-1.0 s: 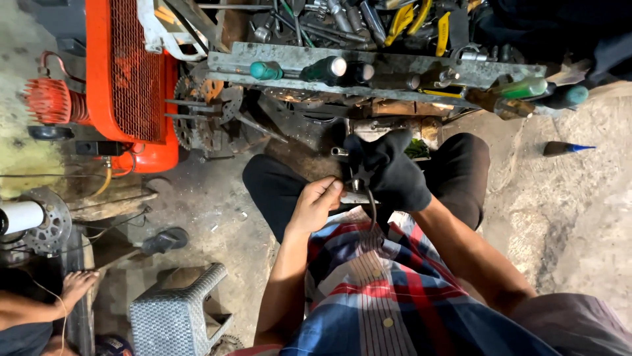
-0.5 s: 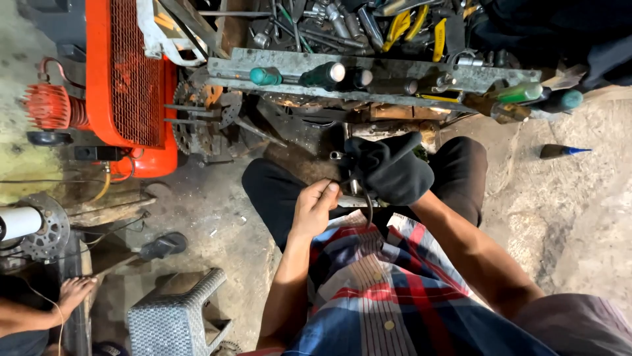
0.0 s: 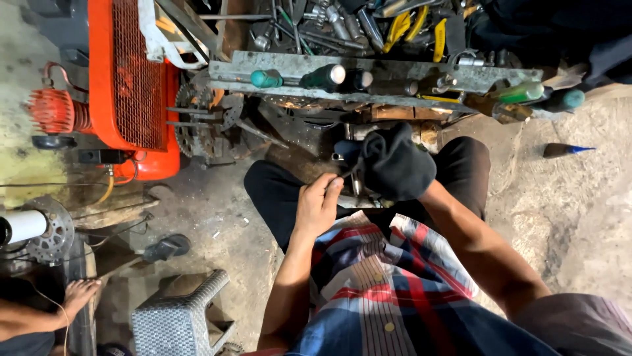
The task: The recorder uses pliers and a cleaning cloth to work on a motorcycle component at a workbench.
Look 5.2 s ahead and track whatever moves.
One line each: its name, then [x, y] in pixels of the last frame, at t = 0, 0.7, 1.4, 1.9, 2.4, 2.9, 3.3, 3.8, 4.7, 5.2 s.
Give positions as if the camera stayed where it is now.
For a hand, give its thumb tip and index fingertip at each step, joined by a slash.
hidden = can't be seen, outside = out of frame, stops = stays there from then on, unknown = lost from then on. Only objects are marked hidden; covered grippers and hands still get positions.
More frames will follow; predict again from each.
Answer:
metal pliers: [353, 175] [355, 171] [345, 173] [360, 189] [370, 174] [351, 167] [348, 162] [356, 162] [349, 163] [343, 164]
black cleaning cloth: [391, 163] [392, 164] [376, 162] [382, 157] [401, 151] [384, 170] [377, 172] [387, 174] [378, 189] [378, 193]
left hand: [340, 178]/[340, 179] [346, 180]/[344, 179] [341, 184]/[335, 182] [341, 186]/[346, 196] [350, 183]/[356, 193] [339, 174]/[343, 182] [335, 171]/[343, 182] [343, 174]/[349, 183] [335, 168]/[339, 156] [335, 164]/[339, 161]
right hand: [374, 162]/[371, 145] [357, 173]/[354, 154] [343, 168]/[347, 158] [348, 172]/[344, 150] [406, 113]/[409, 117] [360, 173]/[365, 164] [350, 183]/[353, 172] [366, 188]/[361, 170] [359, 197]/[351, 169] [362, 200]/[352, 190]

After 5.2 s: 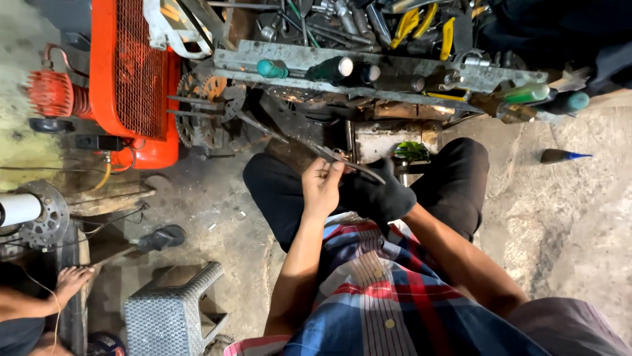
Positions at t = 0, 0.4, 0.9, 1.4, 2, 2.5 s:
metal pliers: [346, 163] [312, 152] [337, 159] [339, 156] [355, 168] [368, 179]
black cleaning cloth: [380, 193] [392, 169] [372, 169] [375, 174] [394, 150] [415, 136]
left hand: [338, 163]/[342, 160] [320, 154]/[321, 160] [333, 163]/[327, 164] [338, 159]/[332, 167] [358, 157]/[352, 157] [354, 171]/[377, 199]
right hand: [363, 199]/[354, 190] [363, 167]/[370, 160] [360, 186]/[353, 180] [364, 177]/[359, 164] [369, 164]/[374, 156] [378, 144]/[396, 125]

